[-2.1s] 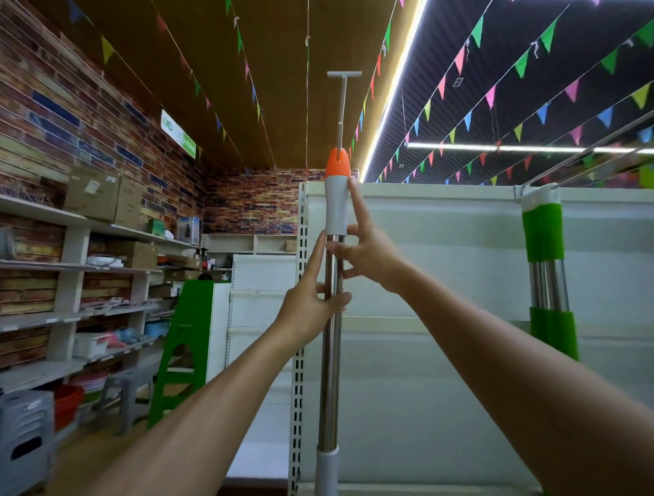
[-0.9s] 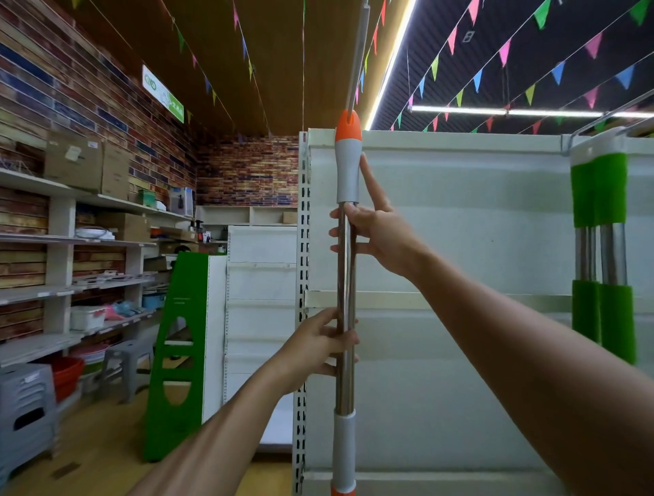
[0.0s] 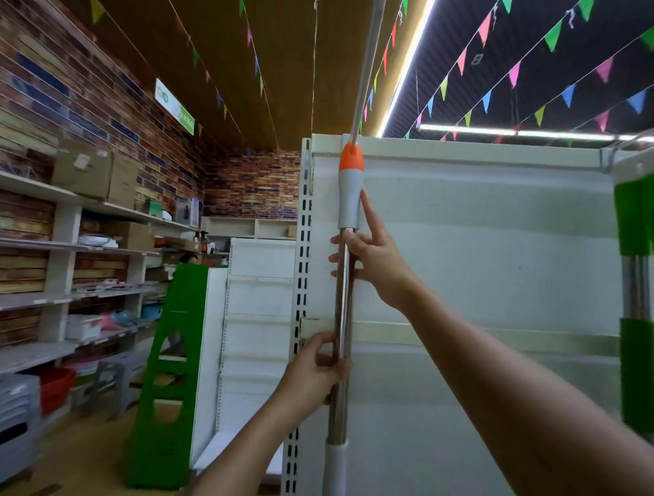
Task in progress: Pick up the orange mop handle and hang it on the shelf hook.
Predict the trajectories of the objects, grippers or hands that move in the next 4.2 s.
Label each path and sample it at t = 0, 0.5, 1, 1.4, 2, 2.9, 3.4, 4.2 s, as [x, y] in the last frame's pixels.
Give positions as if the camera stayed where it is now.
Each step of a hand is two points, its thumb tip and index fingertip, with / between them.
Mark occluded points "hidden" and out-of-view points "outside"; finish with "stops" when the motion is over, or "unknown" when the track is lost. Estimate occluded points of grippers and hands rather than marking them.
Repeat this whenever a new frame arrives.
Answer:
orange and gray mop: [342, 327] [343, 338] [339, 421] [336, 438] [337, 441] [336, 470] [335, 467] outside
left hand: [351, 356]/[346, 334] [350, 353]/[345, 355] [346, 388]/[339, 364] [347, 442]/[338, 411] [341, 450]/[336, 421] [344, 446]/[336, 418] outside/[322, 427] outside/[437, 492]
right hand: [345, 231]/[360, 189] [344, 233]/[361, 194] [341, 344]/[352, 277] [336, 394]/[359, 333] outside/[338, 448] outside/[337, 447] outside/[345, 455] outside

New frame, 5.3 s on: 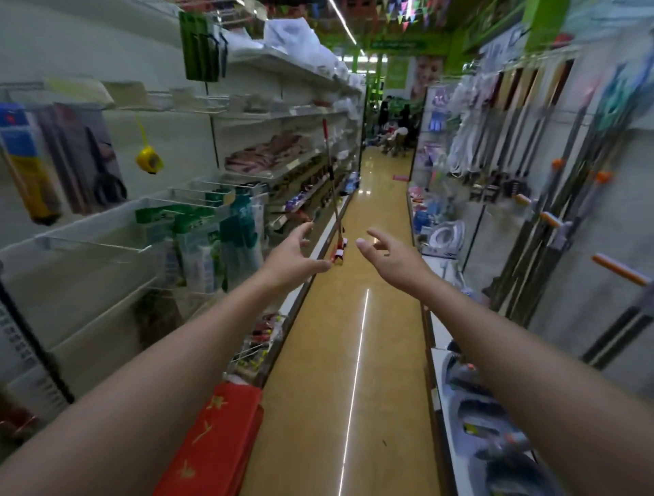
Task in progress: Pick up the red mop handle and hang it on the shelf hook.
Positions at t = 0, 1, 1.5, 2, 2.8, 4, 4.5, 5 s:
red mop with black grip: [334, 194] [334, 194] [334, 194] [334, 194] [334, 194] [312, 184] [317, 184] [327, 186]
left hand: [334, 262]/[311, 218] [381, 173]/[367, 161] [376, 160]/[365, 148] [369, 156]/[358, 149] [350, 151]/[338, 149] [331, 152]/[327, 155] [338, 151]/[331, 154] [348, 151]/[342, 153]
right hand: [357, 239]/[366, 228] [390, 161]/[396, 160] [379, 160]/[382, 158] [373, 151]/[374, 149] [352, 146]/[350, 141] [330, 138]/[325, 138] [339, 138]/[334, 136] [352, 136]/[348, 134]

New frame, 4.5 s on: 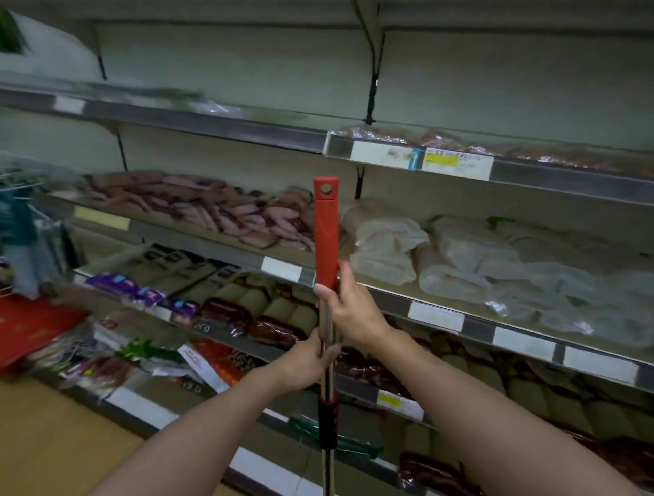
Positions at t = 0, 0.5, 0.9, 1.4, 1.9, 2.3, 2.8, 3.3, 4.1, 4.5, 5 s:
red mop with black grip: [327, 368] [221, 370] [67, 389] outside outside outside outside outside outside outside outside
left hand: [344, 343]/[332, 327] [198, 338]/[199, 320] outside outside outside outside outside outside outside outside outside
right hand: [314, 282]/[325, 267] [136, 271]/[153, 250] outside outside outside outside outside outside outside outside outside

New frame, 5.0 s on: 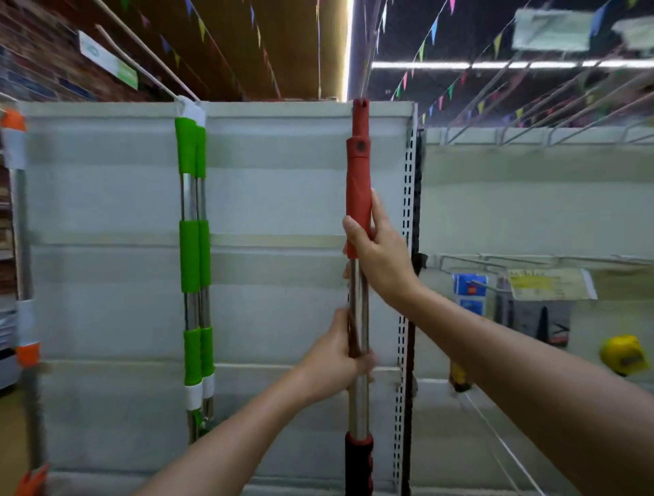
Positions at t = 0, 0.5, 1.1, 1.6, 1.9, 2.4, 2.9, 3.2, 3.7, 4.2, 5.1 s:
red mop with black grip: [359, 343] [363, 308] [366, 269] [375, 259] [376, 262] [381, 265] [367, 250] [369, 241] [369, 242] [363, 245] [362, 262]
left hand: [378, 352]/[364, 313] [377, 320]/[368, 275] [378, 278]/[369, 229] [389, 267]/[359, 167] [390, 269]/[364, 176] [394, 272]/[382, 194] [379, 243]/[371, 165] [382, 234]/[375, 160] [382, 236]/[373, 169] [375, 241]/[366, 178] [373, 233]/[352, 201]
right hand: [345, 216]/[365, 182] [354, 193]/[374, 159] [357, 168]/[372, 136] [369, 133]/[386, 109] [368, 129]/[386, 100] [370, 119]/[389, 77] [358, 91]/[380, 51] [360, 92]/[380, 54] [358, 104]/[381, 68] [349, 130]/[368, 95] [358, 194]/[375, 137]

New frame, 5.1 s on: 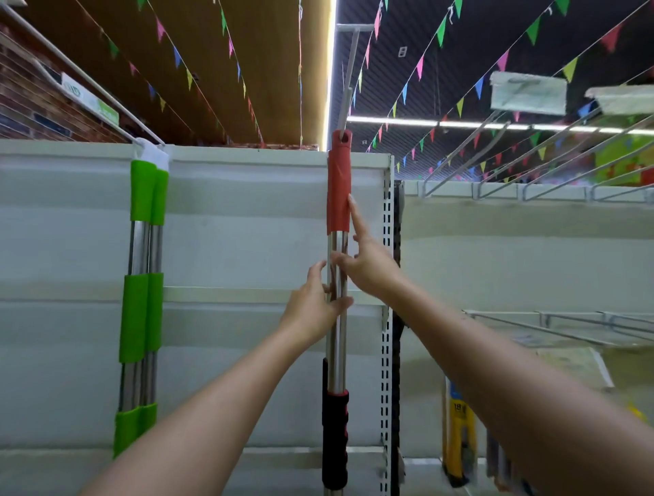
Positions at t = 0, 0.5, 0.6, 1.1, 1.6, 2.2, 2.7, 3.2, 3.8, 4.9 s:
red mop with black grip: [337, 327] [337, 320] [336, 319] [336, 319] [336, 332] [335, 368] [335, 380] [338, 396] [337, 405] [336, 410]
left hand: [350, 293]/[326, 256] [347, 285]/[337, 261] [346, 283]/[336, 260] [345, 287]/[341, 269] [344, 322]/[340, 281] [350, 385]/[340, 343] [348, 405]/[324, 346] [348, 412]/[350, 378] [349, 430]/[351, 384] [347, 474]/[330, 400]
right hand: [333, 249]/[351, 189] [333, 257]/[349, 203] [331, 257]/[347, 204] [328, 259]/[343, 213] [324, 286]/[342, 229] [327, 349]/[351, 295] [323, 382]/[336, 333] [326, 385]/[342, 349] [310, 401]/[324, 374] [320, 444]/[336, 403]

